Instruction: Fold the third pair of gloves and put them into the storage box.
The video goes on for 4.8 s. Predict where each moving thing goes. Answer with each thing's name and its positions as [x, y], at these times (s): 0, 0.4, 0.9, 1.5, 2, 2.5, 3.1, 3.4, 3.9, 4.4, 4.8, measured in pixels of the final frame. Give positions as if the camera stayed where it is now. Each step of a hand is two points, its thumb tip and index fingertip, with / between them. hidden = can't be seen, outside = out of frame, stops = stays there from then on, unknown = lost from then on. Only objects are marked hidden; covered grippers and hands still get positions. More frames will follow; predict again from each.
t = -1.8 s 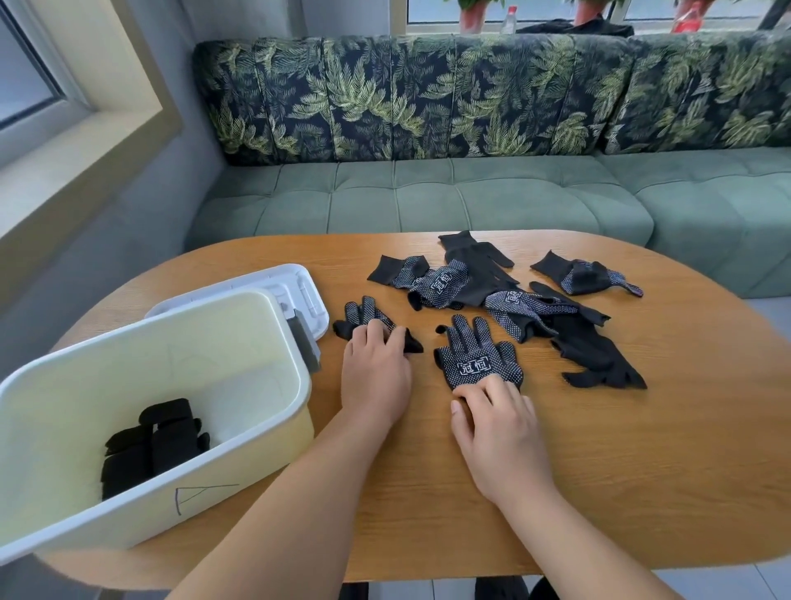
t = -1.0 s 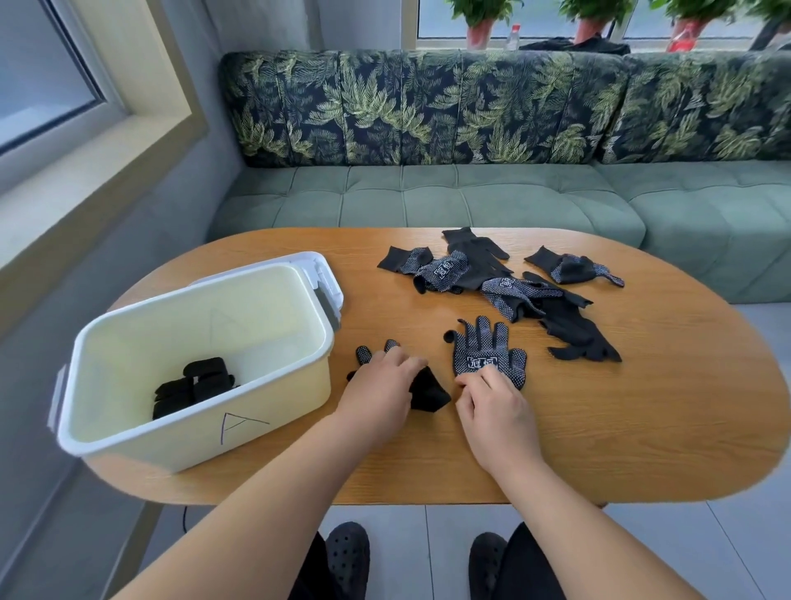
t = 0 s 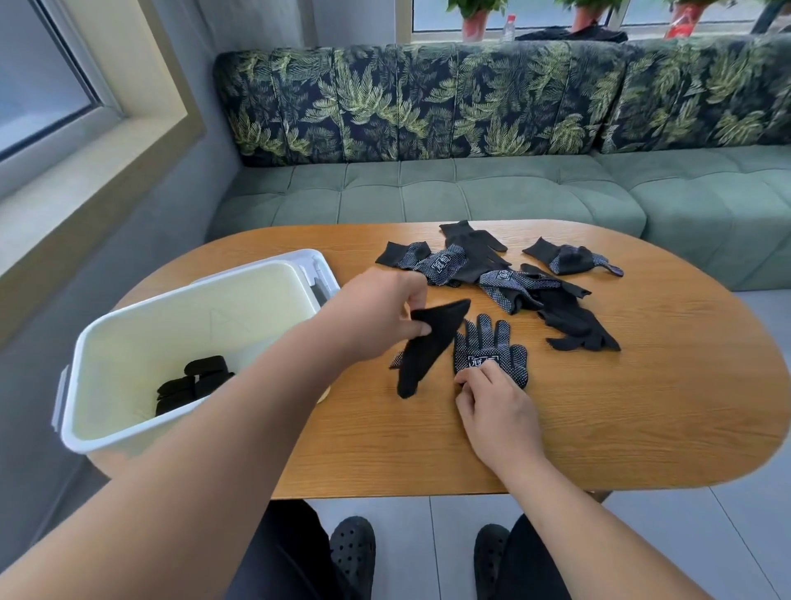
black dotted work glove: [428, 343] [424, 273] [393, 356] [386, 350] [386, 350] [386, 350] [387, 346] [389, 355] [401, 379] stops
black dotted work glove: [489, 353] [489, 353] [482, 354] [459, 355] [455, 320] [453, 352] [466, 347] [475, 358] [478, 373] stops
left hand: [425, 327]/[413, 312] [400, 276]/[409, 271] [421, 416]/[409, 394] [412, 409]/[408, 367] [410, 406]/[403, 366] [406, 377]/[406, 351] [428, 360]/[414, 325] [434, 377]/[417, 336] [416, 396]/[413, 358] [419, 432]/[419, 405] [415, 435]/[415, 406]
right hand: [468, 389]/[461, 383] [469, 389]/[462, 382] [460, 399]/[453, 387] [476, 342]/[464, 338] [476, 333]/[464, 325] [448, 372]/[444, 350] [438, 358]/[444, 324] [448, 371]/[453, 336] [481, 392]/[485, 368] [486, 407]/[498, 402] [490, 405]/[508, 394]

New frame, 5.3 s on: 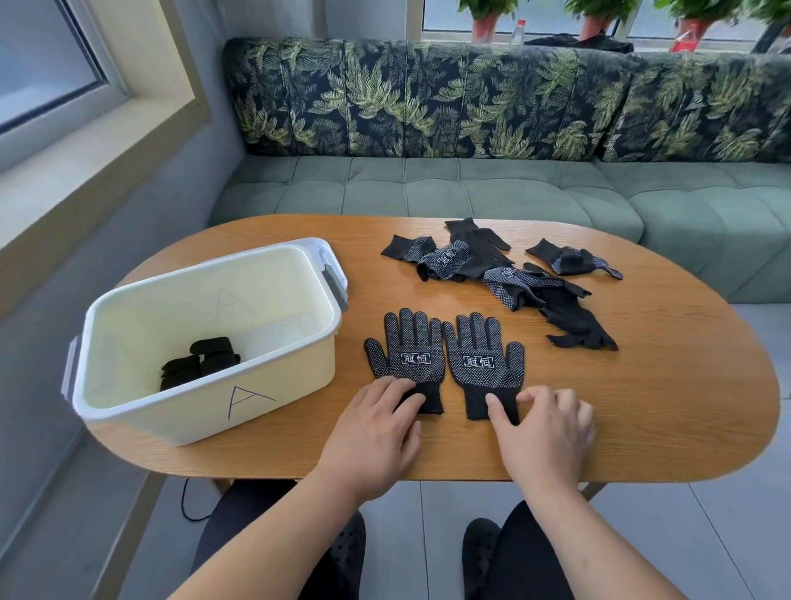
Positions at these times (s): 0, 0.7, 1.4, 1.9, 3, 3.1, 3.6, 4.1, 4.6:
black dotted work glove: [482, 361] [489, 331] [427, 331] [428, 318] [436, 349] stops
right hand: [492, 395]/[521, 402] [497, 304]/[478, 281] [443, 372]/[414, 356] [462, 327]/[455, 317] [448, 415]/[437, 402] [447, 416]/[439, 403] [438, 372]/[440, 357] [401, 342]/[420, 312] [429, 361]/[437, 329]

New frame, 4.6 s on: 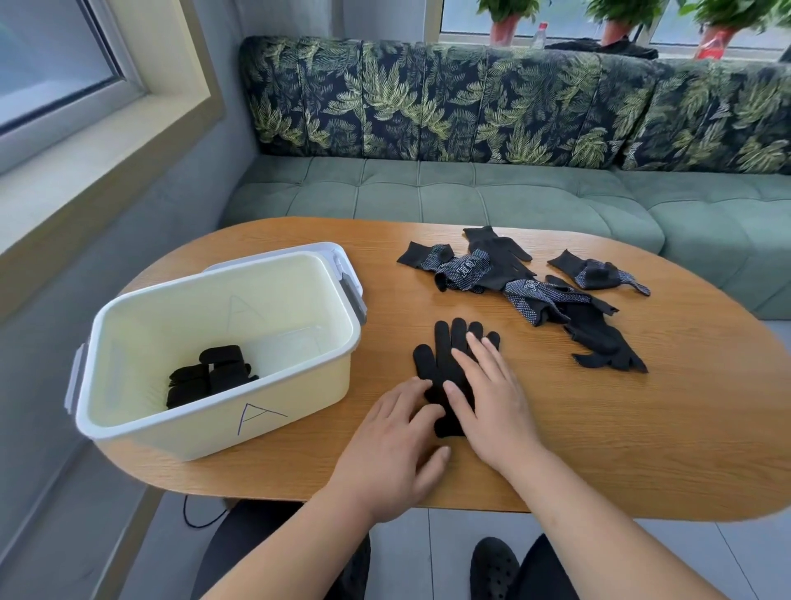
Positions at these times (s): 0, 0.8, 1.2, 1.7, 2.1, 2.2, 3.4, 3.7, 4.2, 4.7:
black dotted work glove: [447, 376] [459, 397] [459, 406] [459, 409] [457, 417] stops
black dotted work glove: [450, 367] [456, 377] [455, 381] [453, 382] [452, 392] [453, 391] [453, 386] [453, 390] stops
left hand: [446, 444]/[442, 411] [435, 433]/[435, 415] [438, 441]/[438, 414] [439, 435]/[435, 419] [433, 427]/[426, 418] [431, 425]/[433, 418] [441, 432]/[437, 407] [432, 421]/[433, 397] [425, 414]/[427, 385] [418, 408]/[418, 378]
right hand: [449, 379]/[457, 345] [468, 439]/[468, 418] [473, 428]/[470, 420] [476, 427]/[473, 412] [474, 427]/[479, 403] [475, 426]/[478, 407] [471, 430]/[470, 405] [474, 428]/[470, 407] [482, 416]/[478, 391] [480, 410]/[476, 380]

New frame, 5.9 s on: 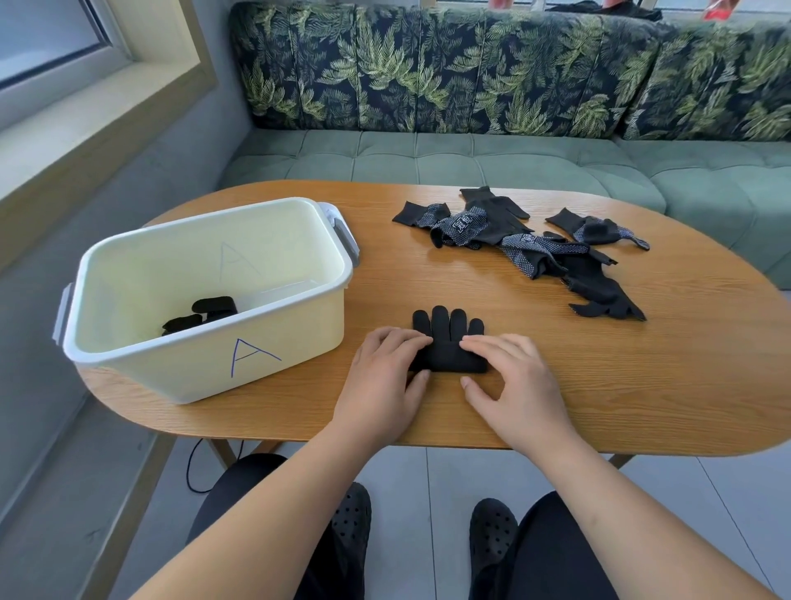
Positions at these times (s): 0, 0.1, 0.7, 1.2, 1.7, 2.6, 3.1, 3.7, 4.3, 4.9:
black dotted work glove: [447, 348] [447, 348] [439, 356] [444, 352] [449, 347] [438, 341] [440, 339] [447, 335] [455, 311] [363, 220]
black dotted work glove: [447, 345] [447, 346] [439, 356] [444, 352] [449, 347] [438, 341] [440, 339] [447, 335] [455, 311] [363, 220]
left hand: [425, 369]/[425, 336] [423, 365]/[425, 337] [415, 347]/[415, 324] [410, 356]/[416, 339] [435, 370]/[430, 337] [439, 372]/[425, 321] [411, 353]/[402, 321] [440, 325]/[423, 320] [446, 311]/[432, 297] [358, 212]/[340, 203]
right hand: [467, 379]/[464, 343] [472, 377]/[466, 342] [480, 357]/[477, 332] [483, 352]/[482, 335] [486, 361]/[478, 331] [453, 376]/[449, 326] [471, 363]/[465, 340] [470, 358]/[457, 332] [498, 299]/[480, 302] [374, 205]/[383, 198]

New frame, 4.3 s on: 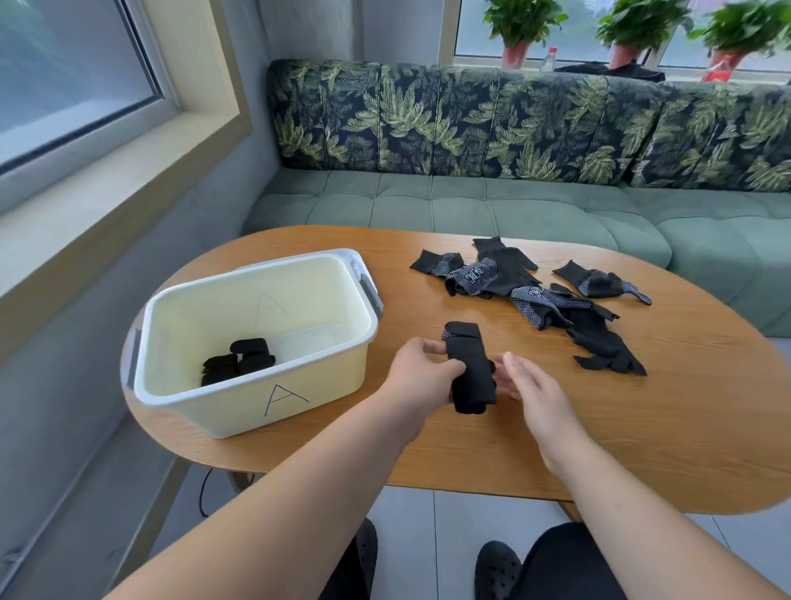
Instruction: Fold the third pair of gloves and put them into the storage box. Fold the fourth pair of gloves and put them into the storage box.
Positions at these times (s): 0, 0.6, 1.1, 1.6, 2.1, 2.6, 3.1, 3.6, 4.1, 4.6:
black dotted work glove: [468, 367] [402, 292] [293, 301] [312, 324] [294, 350] [291, 356] [290, 356] [290, 348] stops
black dotted work glove: [468, 367] [402, 292] [293, 301] [312, 324] [294, 350] [291, 356] [290, 356] [290, 348] stops
left hand: [460, 365]/[447, 350] [388, 283]/[373, 273] [267, 286]/[257, 285] [214, 312]/[231, 307] [215, 322]/[233, 316] [214, 328]/[230, 319] [203, 333]/[222, 337] [245, 303]/[262, 296] [396, 294]/[402, 274] [492, 344]/[495, 322]
right hand: [507, 355]/[491, 355] [401, 275]/[408, 265] [297, 294]/[302, 276] [310, 313]/[297, 310] [298, 349]/[293, 340] [295, 350]/[290, 342] [293, 340]/[290, 343] [308, 298]/[302, 287] [422, 295]/[414, 281] [511, 348]/[513, 316]

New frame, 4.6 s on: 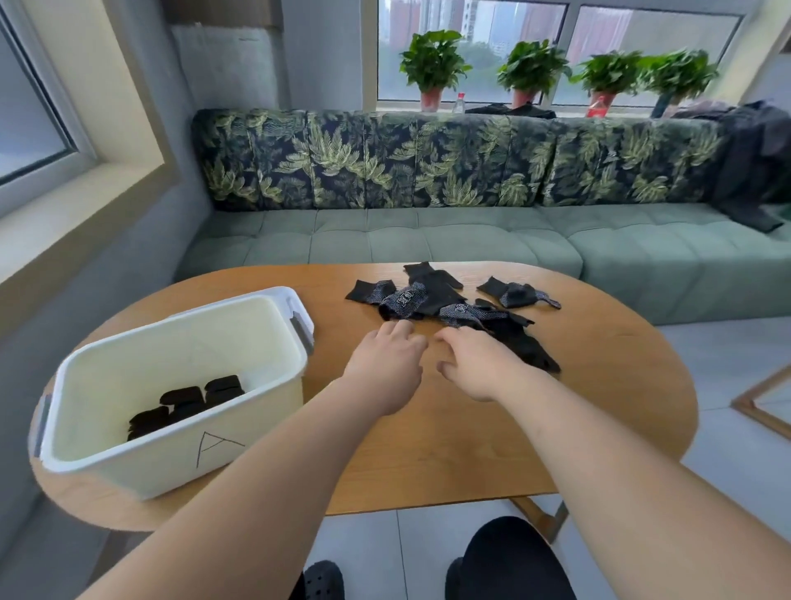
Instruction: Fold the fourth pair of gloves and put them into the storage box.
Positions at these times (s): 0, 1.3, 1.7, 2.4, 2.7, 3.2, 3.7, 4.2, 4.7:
black dotted work glove: [459, 319] [462, 333] [434, 359] [397, 399] [396, 406] [385, 407] [389, 413] [389, 398] [386, 402]
black dotted work glove: [531, 350] [514, 357] [493, 370] [467, 327] [470, 369] [473, 384] [479, 433] [479, 433] [455, 406]
black dotted work glove: [470, 313] [470, 313] [443, 336] [425, 355] [425, 355] [425, 355] [423, 355] [448, 304] [451, 312]
left hand: [419, 361]/[421, 341] [464, 360]/[458, 334] [416, 382]/[420, 366] [405, 426]/[388, 406] [407, 435]/[385, 409] [392, 422]/[373, 411] [389, 417]/[382, 404] [389, 412]/[382, 389] [393, 421]/[383, 398]
right hand: [436, 363]/[437, 333] [488, 372]/[492, 368] [474, 380]/[487, 369] [482, 314]/[482, 314] [499, 378]/[505, 371] [506, 409]/[512, 413] [426, 391]/[430, 385] [443, 344]/[460, 318] [416, 442]/[420, 410]

